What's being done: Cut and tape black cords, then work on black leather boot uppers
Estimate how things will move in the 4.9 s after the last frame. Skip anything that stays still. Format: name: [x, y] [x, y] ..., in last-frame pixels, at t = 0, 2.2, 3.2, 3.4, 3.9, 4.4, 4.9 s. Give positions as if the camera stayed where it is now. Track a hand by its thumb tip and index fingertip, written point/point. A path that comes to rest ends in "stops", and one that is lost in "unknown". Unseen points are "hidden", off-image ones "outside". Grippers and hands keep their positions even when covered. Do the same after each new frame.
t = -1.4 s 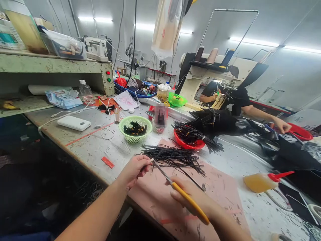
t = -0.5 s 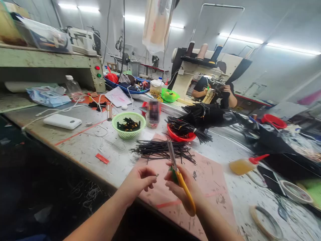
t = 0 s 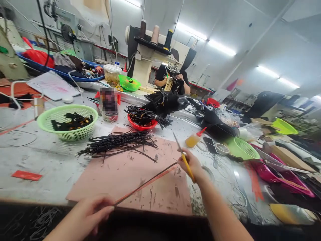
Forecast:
yellow and green handled scissors: [184, 159] [183, 146] stops
beige masking tape roll: [207, 175] [206, 173] [182, 202] [190, 200] [182, 199] [184, 199] [190, 202]
long black cord: [146, 182] [147, 169] [159, 186] [160, 183] [159, 178] [155, 178] [164, 177]
left hand: [119, 205]/[117, 208] [128, 190]/[123, 189] [157, 196]/[152, 199] [156, 192]/[152, 194] [155, 188]/[151, 190] [156, 194]/[156, 196] [162, 196]/[153, 200]
right hand: [177, 163]/[174, 153] [196, 160]/[201, 163] [158, 194]/[156, 194] [161, 189]/[158, 190] [158, 193]/[161, 191] [155, 193]/[156, 186] [158, 196]/[155, 196]

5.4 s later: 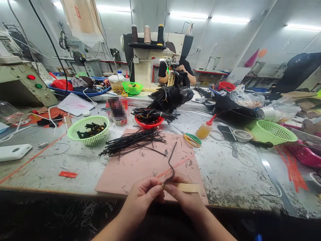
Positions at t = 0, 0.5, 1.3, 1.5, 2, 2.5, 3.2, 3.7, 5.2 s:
yellow and green handled scissors: [189, 139] [189, 139] [189, 139] [189, 139] [189, 139] [189, 139] [185, 138] [168, 162] [187, 148]
beige masking tape roll: [188, 188] [189, 192] [190, 193] [195, 194] [215, 166] [212, 172] stops
long black cord: [172, 170] [170, 173] [173, 182] [174, 200] [176, 183] [164, 199] [92, 183] [108, 156] [83, 197]
left hand: [164, 185]/[165, 191] [166, 197]/[166, 206] [167, 191]/[167, 204] [167, 193]/[164, 205] [157, 184]/[153, 194] [170, 198]/[162, 205] [111, 153]/[107, 159] [110, 155]/[110, 159] [97, 172]/[104, 170]
right hand: [164, 185]/[162, 185] [167, 199]/[161, 199] [167, 184]/[168, 189] [169, 192]/[168, 196] [198, 166]/[193, 159] [172, 200]/[164, 192] [182, 135]/[183, 133] [163, 164]/[160, 153] [184, 147]/[190, 144]

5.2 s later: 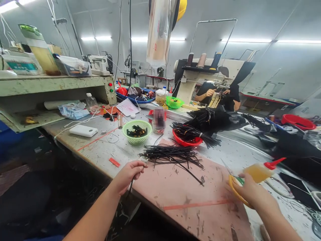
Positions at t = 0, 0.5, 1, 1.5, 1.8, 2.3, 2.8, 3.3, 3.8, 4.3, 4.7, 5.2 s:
yellow and green handled scissors: [234, 181] [236, 173] [245, 178] [245, 178] [245, 178] [243, 174] [224, 201] [258, 188] [251, 190] [252, 190] [252, 190] [233, 164]
long black cord: [132, 183] [159, 141] [160, 137] [148, 145] [158, 162] [181, 179] [205, 203] [200, 198] [199, 198] [204, 204] [204, 203] [192, 176]
short black cord piece: [189, 171] [189, 171] [184, 169] [179, 168] hidden hidden hidden hidden hidden hidden hidden hidden
left hand: [145, 167]/[148, 167] [161, 149]/[164, 150] [155, 132]/[154, 132] [149, 147]/[147, 146] [154, 158]/[154, 165] [185, 179]/[180, 181] [206, 205]/[200, 211] [175, 204]/[168, 209] [174, 202]/[168, 209] [165, 206]/[165, 213] [165, 208]/[165, 213] [175, 189]/[170, 189]
right hand: [229, 177]/[237, 177] [239, 177]/[235, 173] [178, 158]/[174, 148] [182, 164]/[181, 167] [184, 159]/[180, 160] [243, 183]/[246, 171] [206, 206]/[204, 180] [249, 192]/[250, 177] [247, 192]/[246, 179] [250, 197]/[249, 184] [251, 199]/[250, 184] [231, 165]/[233, 159]

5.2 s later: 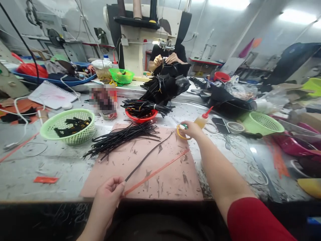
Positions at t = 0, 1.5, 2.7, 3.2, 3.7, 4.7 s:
beige masking tape roll: hidden [183, 195] [176, 197] [178, 196] [183, 204] [207, 198]
long black cord: [145, 158] [158, 168] [155, 168] [165, 176] [179, 194] [141, 190]
left hand: [127, 182]/[125, 184] [148, 185]/[146, 189] [150, 188]/[151, 192] [155, 192]/[149, 194] [156, 197]/[154, 200] [161, 208]/[153, 217]
right hand: [180, 130]/[181, 124] [156, 184]/[155, 185] [153, 186]/[155, 186] [155, 191]/[154, 189] [154, 194]/[156, 196] [179, 189]/[173, 194]

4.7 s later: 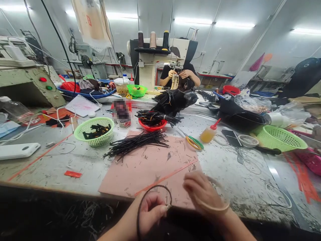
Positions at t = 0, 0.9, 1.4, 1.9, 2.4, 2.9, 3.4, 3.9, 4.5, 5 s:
yellow and green handled scissors: [191, 141] [191, 141] [191, 141] [186, 140] [137, 172] [118, 177] [122, 176] [159, 173] [201, 151] [196, 153]
beige masking tape roll: [212, 196] [184, 145] [225, 161] [223, 168] [221, 175] stops
long black cord: [153, 187] [138, 158] [115, 159] [115, 161] [112, 159] [107, 158] [107, 166] [153, 183] [164, 177] [170, 178]
left hand: [170, 204]/[163, 213] [129, 167]/[125, 171] [117, 158]/[112, 164] [117, 160]/[114, 166] [112, 157]/[112, 162] [108, 158]/[108, 161] [109, 162]/[111, 164] [152, 185]/[151, 188] [140, 193]/[135, 200] [137, 197]/[136, 202]
right hand: [188, 190]/[182, 194] [168, 136]/[176, 139] [209, 157]/[206, 155] [191, 142]/[192, 136] [139, 174]/[139, 173] [122, 180]/[124, 180] [125, 180]/[127, 177] [160, 179]/[156, 163] [199, 156]/[195, 146] [199, 158]/[197, 150]

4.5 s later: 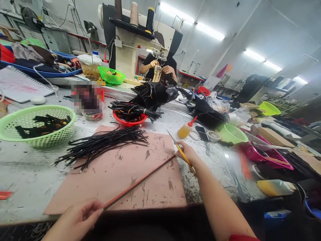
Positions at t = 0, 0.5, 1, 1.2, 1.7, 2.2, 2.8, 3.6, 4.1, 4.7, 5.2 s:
yellow and green handled scissors: [181, 151] [177, 154] [175, 153] [173, 137] [174, 142] stops
beige masking tape roll: [195, 171] [195, 171] [195, 171] [195, 171] [195, 171] [181, 179] [167, 197] [171, 198] [165, 201] [166, 201] [171, 204]
long black cord: [140, 181] [148, 182] [147, 181] [137, 165] [135, 165] [152, 171] [144, 175] [141, 175] [144, 176] [147, 178] [159, 190]
left hand: [110, 210]/[102, 220] [105, 215]/[104, 221] [102, 218]/[102, 225] [108, 197]/[105, 203] [113, 193]/[107, 193] [141, 190]/[138, 194] [139, 197]/[137, 200] [136, 195]/[132, 194] [140, 196]/[138, 198] [140, 203]/[136, 209] [142, 208]/[139, 210]
right hand: [177, 154]/[174, 144] [176, 156]/[175, 148] [177, 153]/[176, 145] [172, 141]/[174, 133] [183, 150]/[188, 153] [172, 181]/[174, 180] [147, 191]/[146, 195] [149, 189]/[151, 188] [141, 197]/[145, 195] [140, 203]/[136, 191] [141, 203]/[143, 205]

